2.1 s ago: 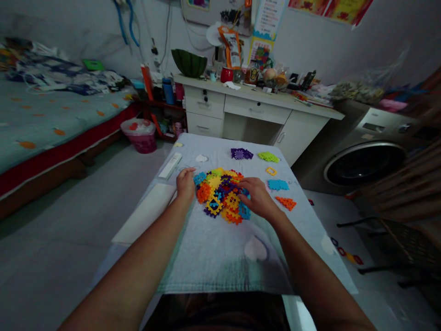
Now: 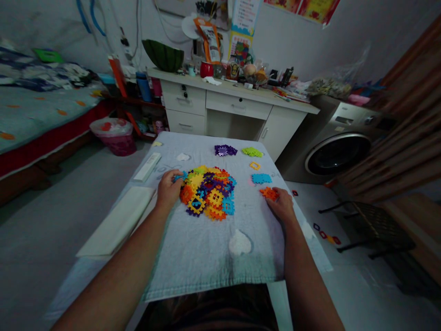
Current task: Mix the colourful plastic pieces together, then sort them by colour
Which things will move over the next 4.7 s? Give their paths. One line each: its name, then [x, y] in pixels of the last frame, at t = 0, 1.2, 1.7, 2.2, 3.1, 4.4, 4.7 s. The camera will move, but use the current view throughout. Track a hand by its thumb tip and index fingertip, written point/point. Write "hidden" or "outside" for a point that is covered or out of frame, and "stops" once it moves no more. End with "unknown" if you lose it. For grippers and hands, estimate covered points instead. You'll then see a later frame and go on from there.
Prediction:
orange plastic square piece: [186, 194] [187, 189] [259, 188] [267, 194] [262, 189] stops
yellow plastic square piece: [216, 197] [216, 197] [216, 197] [216, 197] [216, 198] hidden [257, 165]
right hand: [268, 197]/[272, 189] [189, 197]/[191, 180] [256, 192]/[261, 182] [264, 198]/[271, 188] [221, 202]/[223, 189] unknown

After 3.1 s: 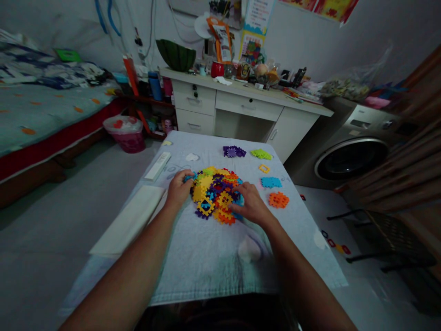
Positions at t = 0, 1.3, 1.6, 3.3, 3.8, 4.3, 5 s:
yellow plastic square piece: [225, 201] hidden [266, 168] [266, 168] hidden hidden hidden
yellow plastic gear piece: hidden hidden hidden [234, 166] [270, 165] [266, 167] [266, 167]

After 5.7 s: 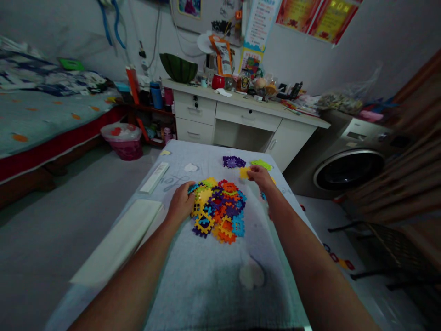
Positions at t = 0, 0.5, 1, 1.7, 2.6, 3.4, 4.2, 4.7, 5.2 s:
yellow plastic gear piece: [245, 173] [272, 178] [268, 180] [268, 180] [268, 180] hidden hidden hidden hidden
yellow plastic gear piece: [210, 182] [210, 182] [210, 182] [211, 181] [272, 171] [269, 180] stops
orange plastic square piece: [228, 188] [228, 188] [228, 188] [228, 188] [228, 188] [228, 188] [235, 180] [286, 196] [283, 214]
right hand: [247, 173]/[248, 170] [275, 174]/[278, 174] unknown

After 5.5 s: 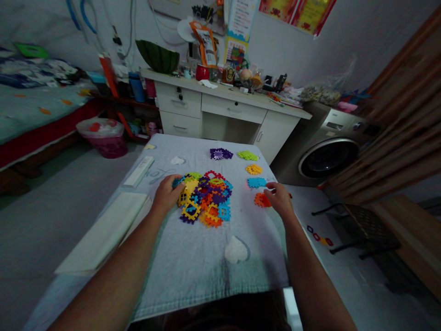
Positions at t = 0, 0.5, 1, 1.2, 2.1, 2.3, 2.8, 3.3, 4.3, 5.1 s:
lime green plastic piece: [216, 182] [216, 182] [226, 174] [245, 165] [247, 157] stops
purple plastic gear piece: hidden hidden hidden hidden hidden hidden [205, 181] [204, 180] [228, 155] [224, 155]
right hand: [264, 191]/[263, 187] [224, 186]/[215, 179] [231, 174]/[228, 172] [247, 166]/[249, 162] unknown

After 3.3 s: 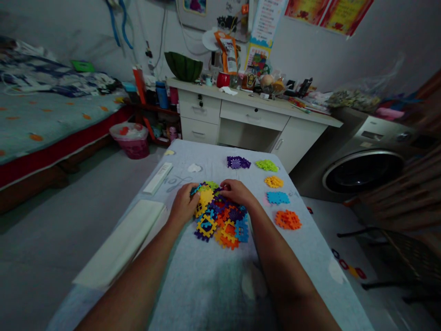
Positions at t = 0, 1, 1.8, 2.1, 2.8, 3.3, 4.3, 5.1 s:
purple plastic gear piece: [220, 191] [246, 164] [242, 164] stops
red plastic square frame: [228, 186] [228, 186] [228, 186] [227, 185] [267, 195] [285, 220] [298, 252] [300, 258]
right hand: [220, 193]/[220, 189] [248, 164]/[248, 163] [231, 183]/[229, 180] [231, 185]/[226, 180] [269, 192]/[267, 189] [285, 215]/[281, 213] [297, 239]/[289, 236] [239, 200]/[233, 198]

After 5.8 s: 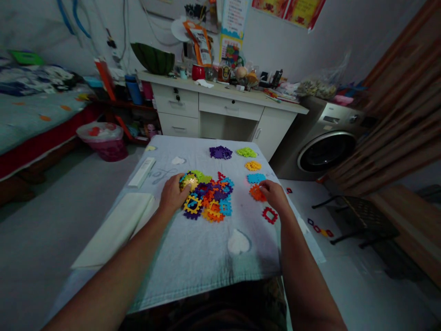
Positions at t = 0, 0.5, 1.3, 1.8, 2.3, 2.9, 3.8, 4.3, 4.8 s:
orange plastic triangle piece: hidden hidden [232, 178] [251, 194] stops
purple plastic square piece: [220, 194] [220, 194] [220, 194] [220, 194] [222, 193] [220, 170] [216, 154] stops
red plastic gear piece: hidden hidden hidden hidden hidden [213, 172] [213, 172] [216, 165] [254, 198]
right hand: [262, 188]/[258, 186] [252, 189]/[249, 185] [242, 182]/[241, 182] [260, 195]/[258, 196] [229, 188]/[227, 187] [225, 170]/[226, 170] [221, 161]/[221, 160] [225, 167]/[223, 169] [263, 197]/[262, 198]

